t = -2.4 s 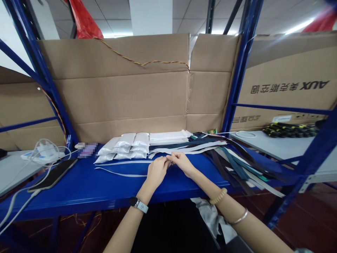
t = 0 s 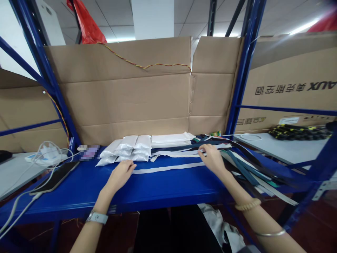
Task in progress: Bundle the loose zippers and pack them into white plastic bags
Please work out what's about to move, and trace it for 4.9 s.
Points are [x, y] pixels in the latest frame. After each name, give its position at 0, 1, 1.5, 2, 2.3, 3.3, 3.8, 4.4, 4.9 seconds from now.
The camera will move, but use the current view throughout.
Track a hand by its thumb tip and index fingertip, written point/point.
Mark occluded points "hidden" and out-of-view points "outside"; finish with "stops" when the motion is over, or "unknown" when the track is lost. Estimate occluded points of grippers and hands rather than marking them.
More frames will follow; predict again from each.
light grey zipper: [191, 155] [191, 155] [191, 154] [192, 154] [193, 154] [194, 164] [194, 164] stops
left hand: [136, 164]/[135, 169] [161, 165]/[164, 163] [155, 162]/[160, 161] [160, 161]/[159, 157] [161, 156]/[160, 157] [163, 158]/[164, 160] [166, 165]/[167, 164] stops
right hand: [199, 151]/[200, 150] [158, 168]/[150, 163] [168, 155]/[168, 156] [173, 151]/[170, 153] [173, 152]/[171, 154] [167, 170]/[165, 168] [169, 166]/[166, 170] [168, 165]/[167, 167] [170, 167]/[169, 171]

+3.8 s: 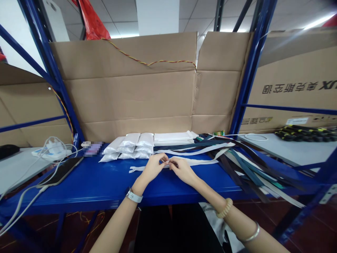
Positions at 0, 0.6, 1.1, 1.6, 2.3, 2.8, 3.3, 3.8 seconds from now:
light grey zipper: [198, 162] [198, 161] [199, 160] [179, 156] [160, 160] [150, 160] stops
left hand: [169, 163]/[170, 161] [169, 160]/[170, 163] [169, 161]/[171, 162] [137, 149]/[137, 151] [134, 152]/[135, 148] [180, 167]/[179, 166] [176, 167]/[179, 166] [174, 165]/[179, 164]
right hand: [171, 163]/[169, 167] [170, 163]/[170, 165] [173, 165]/[172, 169] [190, 157]/[193, 163] [190, 156]/[196, 164] [178, 156]/[184, 167] [176, 162]/[184, 169] [176, 162]/[180, 161]

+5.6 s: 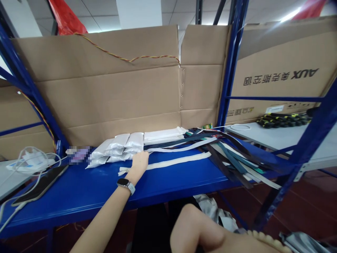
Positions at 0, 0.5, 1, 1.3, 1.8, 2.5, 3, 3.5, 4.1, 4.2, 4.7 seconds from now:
light grey zipper: [182, 149] [183, 149] [181, 152] [183, 151] [182, 153] [161, 156] [149, 162] [136, 165] [133, 167] stops
left hand: [149, 155]/[148, 159] [149, 152]/[149, 155] [141, 150]/[141, 154] [148, 157]/[146, 165] [153, 163]/[152, 169] [117, 160]/[116, 166] [104, 161]/[100, 165] [168, 167]/[168, 167] [168, 169]/[170, 171] [167, 167]/[168, 169] [163, 166]/[163, 168]

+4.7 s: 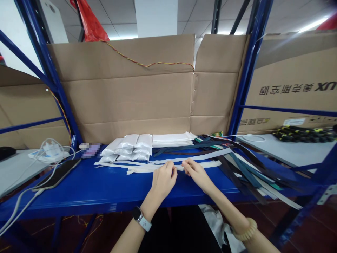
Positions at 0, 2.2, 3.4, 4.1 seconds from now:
light grey zipper: [145, 166] [193, 167] stops
right hand: [183, 164]/[185, 171] [157, 202]/[146, 174] [177, 177]/[173, 166] [171, 169]/[167, 166]

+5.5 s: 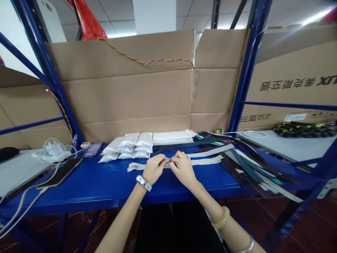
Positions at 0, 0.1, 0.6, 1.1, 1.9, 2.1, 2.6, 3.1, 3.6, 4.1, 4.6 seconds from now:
light grey zipper: [200, 155] [200, 154] [179, 153] [160, 157] [152, 157] [150, 158] [159, 160] [174, 156] [178, 163] stops
left hand: [167, 160]/[169, 163] [167, 160]/[169, 162] [140, 151]/[140, 154] [122, 152]/[117, 150] [175, 161]/[176, 164] [174, 161]/[174, 164] [162, 160]/[165, 162] [129, 158]/[130, 161] [153, 158]/[156, 159] [162, 156]/[160, 153] [157, 153]/[159, 150]
right hand: [172, 162]/[174, 168] [171, 161]/[174, 168] [183, 155]/[188, 163] [195, 152]/[201, 159] [178, 157]/[185, 165] [178, 159]/[182, 159] [187, 157]/[190, 157] [219, 152]/[226, 151] [212, 153]/[216, 149] [213, 155]/[216, 150] [194, 158]/[192, 154]

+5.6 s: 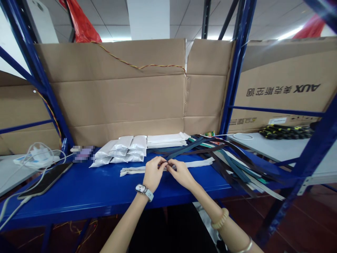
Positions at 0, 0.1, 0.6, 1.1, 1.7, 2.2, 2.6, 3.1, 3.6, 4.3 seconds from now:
dark teal zipper: [185, 149] [185, 149] [176, 159] [157, 163] [139, 175] [141, 175] [143, 175] [175, 161] [174, 169] [172, 170]
left hand: [166, 164]/[168, 165] [167, 164]/[169, 167] [147, 163]/[148, 164] [113, 165]/[113, 165] [172, 171]/[169, 176] [173, 174]/[173, 180] [177, 173]/[176, 178] [134, 165]/[133, 170] [136, 162]/[135, 164] [152, 159]/[156, 156]
right hand: [169, 166]/[167, 170] [170, 166]/[169, 170] [181, 161]/[180, 164] [201, 160]/[204, 164] [172, 165]/[177, 173] [177, 175]/[179, 178] [182, 170]/[187, 180] [217, 154]/[219, 161] [211, 155]/[215, 151] [201, 160]/[201, 152]

